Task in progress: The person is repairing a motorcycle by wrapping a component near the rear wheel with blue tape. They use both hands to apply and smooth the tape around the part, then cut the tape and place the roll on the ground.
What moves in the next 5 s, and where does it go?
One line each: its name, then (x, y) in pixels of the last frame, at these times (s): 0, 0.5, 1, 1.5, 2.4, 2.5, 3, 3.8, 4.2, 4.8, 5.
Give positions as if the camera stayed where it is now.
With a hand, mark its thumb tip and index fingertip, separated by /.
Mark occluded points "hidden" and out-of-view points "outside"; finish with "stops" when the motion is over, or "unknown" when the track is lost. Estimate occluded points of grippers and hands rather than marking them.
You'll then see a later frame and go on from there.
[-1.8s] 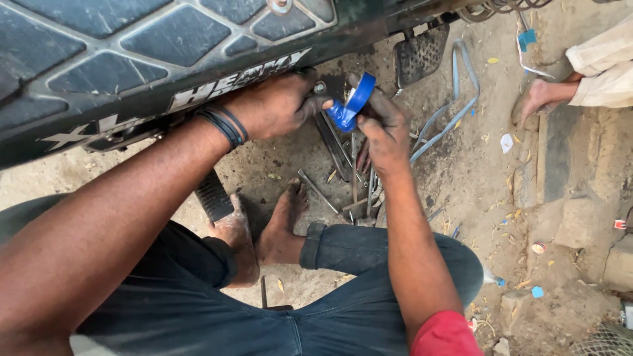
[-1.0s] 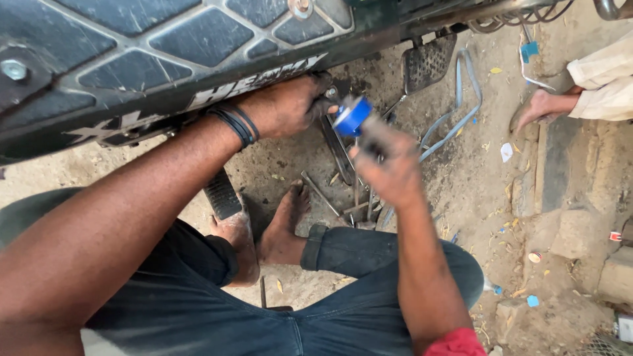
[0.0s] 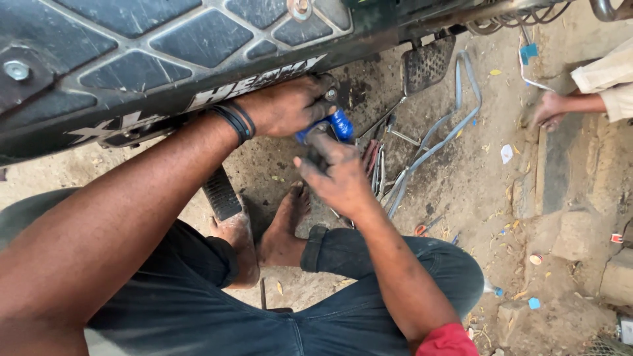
blue tape roll: (315, 131) (322, 123) (357, 91) (349, 92) (337, 93) (336, 93) (310, 111) (330, 94) (340, 84) (342, 87) (314, 102)
metal kick-start lever with blue-taped pedal: (339, 122) (340, 130) (348, 122) (341, 123) (336, 114) (337, 114) (333, 110) (345, 124) (332, 108) (336, 109) (338, 109)
left hand: (329, 109)/(316, 100) (347, 103)/(328, 113) (343, 122)/(317, 107) (305, 125)/(320, 94) (316, 137)/(308, 110) (315, 130)/(309, 111) (314, 120)/(304, 105) (385, 61)/(370, 68) (299, 123)/(296, 113) (324, 105)/(325, 96) (314, 108)/(309, 99)
right hand: (297, 162)/(303, 135) (335, 143)/(339, 111) (366, 138)/(354, 81) (341, 147)/(340, 101) (330, 125)/(331, 116) (330, 124)/(329, 111) (324, 122)/(326, 115) (329, 123)/(339, 102) (325, 120)/(324, 107) (328, 120)/(338, 100) (329, 118)/(342, 92)

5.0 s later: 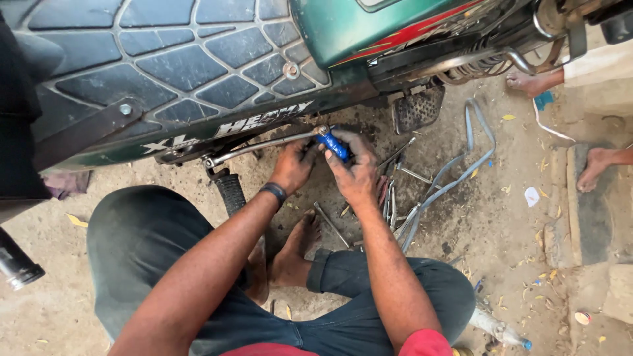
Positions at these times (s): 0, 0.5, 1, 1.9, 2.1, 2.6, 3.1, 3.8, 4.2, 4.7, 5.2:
blue tape roll: (321, 141) (309, 144) (313, 143) (319, 142) (312, 144) (327, 142) (346, 132) (340, 140) (322, 162) (360, 133) (329, 132)
left hand: (320, 146)/(318, 139) (299, 159)/(291, 143) (358, 123)/(355, 122) (322, 154)/(321, 144) (314, 155)/(308, 142) (312, 174)/(316, 148) (314, 144)/(327, 110) (312, 144)/(333, 136) (307, 141)/(333, 132) (320, 139)/(336, 133) (314, 144)/(343, 138)
right hand: (327, 152)/(339, 133) (326, 154)/(332, 135) (327, 154)/(352, 141) (327, 154)/(328, 157) (327, 155)/(339, 142) (331, 160)/(338, 130) (351, 141)/(349, 134) (319, 160)/(329, 151) (306, 175)/(313, 171) (340, 156)/(347, 135) (328, 158)/(337, 150)

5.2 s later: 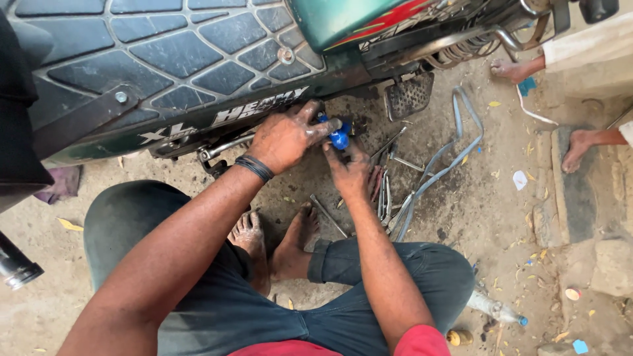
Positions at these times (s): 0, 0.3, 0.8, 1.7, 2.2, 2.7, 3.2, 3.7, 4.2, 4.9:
blue tape roll: (324, 121) (336, 164) (319, 180) (287, 210) (306, 242) (297, 233) (305, 228) (293, 230) (292, 228) (296, 232)
metal kick-start lever with blue-taped pedal: (338, 137) (337, 138) (342, 145) (348, 128) (311, 130) (326, 131) (315, 120) (310, 118) (302, 121) (302, 116)
left hand: (310, 133)/(339, 126) (306, 132)/(338, 126) (328, 149)/(349, 129) (357, 147)/(346, 130) (317, 173)/(319, 154) (324, 131)/(320, 145) (329, 103)/(329, 112) (336, 104)/(332, 116) (331, 114)/(317, 111) (327, 113)/(327, 116)
right hand: (324, 148)/(332, 140) (315, 179)/(322, 172) (341, 158)/(344, 144) (282, 207)/(290, 196) (295, 245)/(304, 234) (285, 239)/(296, 221) (296, 233)/(298, 214) (283, 234)/(294, 227) (284, 237)/(292, 223) (285, 236)/(295, 230)

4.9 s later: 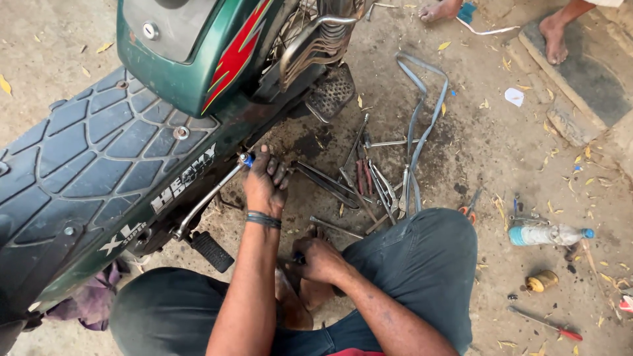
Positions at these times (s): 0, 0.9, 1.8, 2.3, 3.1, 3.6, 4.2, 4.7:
metal kick-start lever with blue-taped pedal: (250, 161) (248, 163) (261, 164) (265, 170) (259, 171) (264, 170) (231, 169) (230, 171)
left hand: (263, 149)/(265, 151) (259, 146)/(262, 152) (275, 154)/(271, 158) (247, 163)/(268, 153) (245, 175)/(262, 158) (338, 192)/(335, 185) (263, 200)/(255, 188) (237, 202)/(210, 178)

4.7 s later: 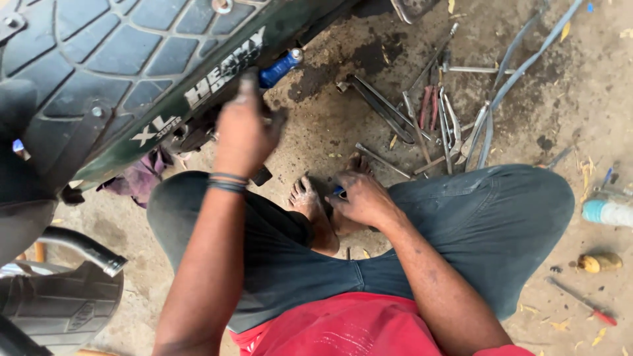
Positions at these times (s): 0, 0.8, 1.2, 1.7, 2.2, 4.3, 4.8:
blue tape roll: (339, 193) (379, 153) (400, 137) (383, 148) (379, 137) (348, 176) hidden
metal kick-start lever with blue-taped pedal: (279, 68) (312, 75) stops
left hand: (283, 109)/(255, 74) (363, 153)/(362, 137) (387, 158)/(384, 137) (373, 162)/(375, 132) (360, 155)/(369, 118) unknown
right hand: (332, 200)/(338, 181) (364, 155)/(385, 127) (391, 136)/(396, 130) (386, 135)/(385, 129) (399, 141)/(406, 119) (335, 175)/(346, 167) (338, 340)/(337, 311)

